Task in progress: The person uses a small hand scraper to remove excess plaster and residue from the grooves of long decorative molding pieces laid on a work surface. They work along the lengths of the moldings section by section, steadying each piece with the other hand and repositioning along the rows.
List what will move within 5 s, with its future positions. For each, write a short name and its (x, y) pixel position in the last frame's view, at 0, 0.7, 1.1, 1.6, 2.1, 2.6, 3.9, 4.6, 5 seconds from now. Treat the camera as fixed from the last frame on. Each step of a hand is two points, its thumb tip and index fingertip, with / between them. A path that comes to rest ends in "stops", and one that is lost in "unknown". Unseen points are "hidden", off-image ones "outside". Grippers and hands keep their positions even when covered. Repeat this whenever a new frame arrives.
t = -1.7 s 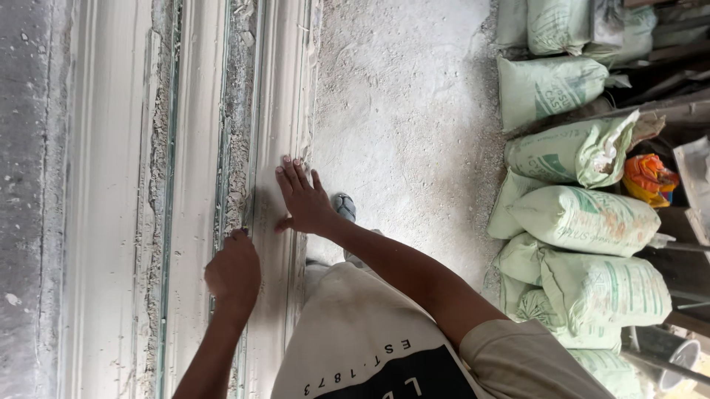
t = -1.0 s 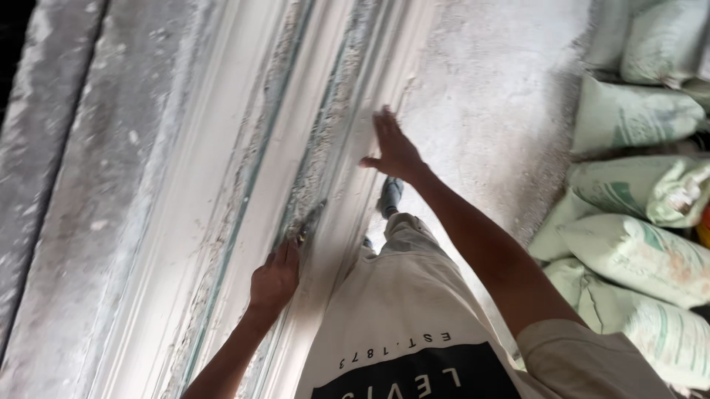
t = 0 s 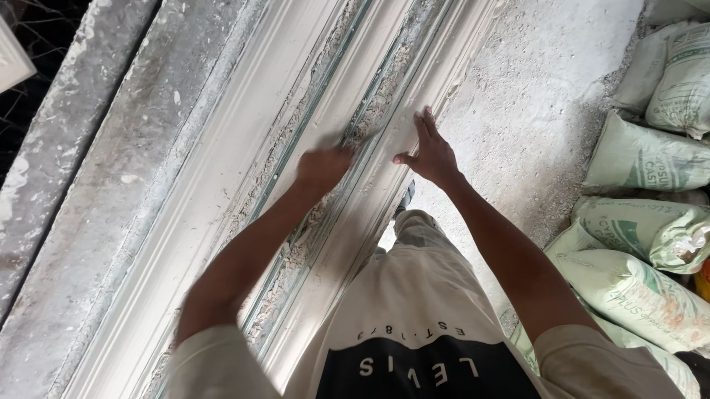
small metal hand scraper: (355, 142) (370, 113) (386, 91) outside (381, 104) outside (419, 38) (416, 310) (386, 346)
left hand: (345, 162)/(341, 155) (362, 132)/(359, 125) (367, 112)/(368, 95) (421, 19)/(423, 5) (352, 120)/(369, 99) outside (442, 47)/(418, 46) (435, 295)/(418, 317) (407, 325)/(392, 351)
right hand: (391, 162)/(418, 111) (393, 168)/(414, 125) (460, 70)/(462, 48) (466, 15)/outside (464, 19)/outside outside outside (416, 243)/(417, 225) (366, 295)/(362, 291)

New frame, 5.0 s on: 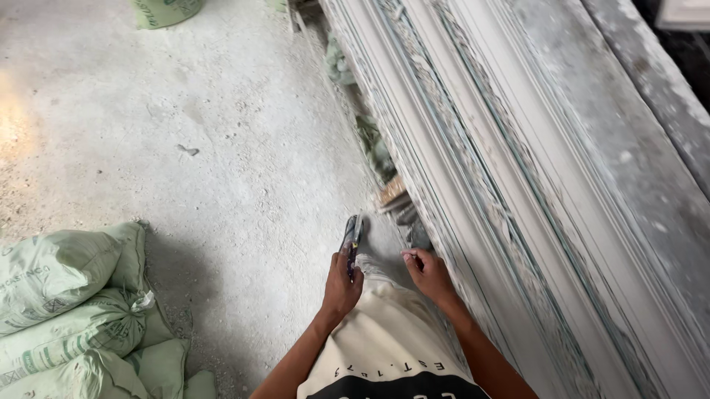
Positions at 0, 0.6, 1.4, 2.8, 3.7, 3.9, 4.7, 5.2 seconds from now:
small metal hand scraper: (354, 241) (329, 120) outside outside (314, 2) (320, 17) (331, 45) outside
left hand: (355, 270)/(346, 242) (331, 139)/(325, 118) (319, 16)/(315, 4) outside outside (300, 7)/(311, 15) (312, 41)/(321, 47) outside
right hand: (406, 257)/(405, 255) (372, 102)/(371, 96) (346, 15)/outside (345, 20)/(352, 3) (352, 101)/(374, 100) (344, 95)/(369, 102) (321, 78)/(321, 88) (307, 22)/(307, 31)

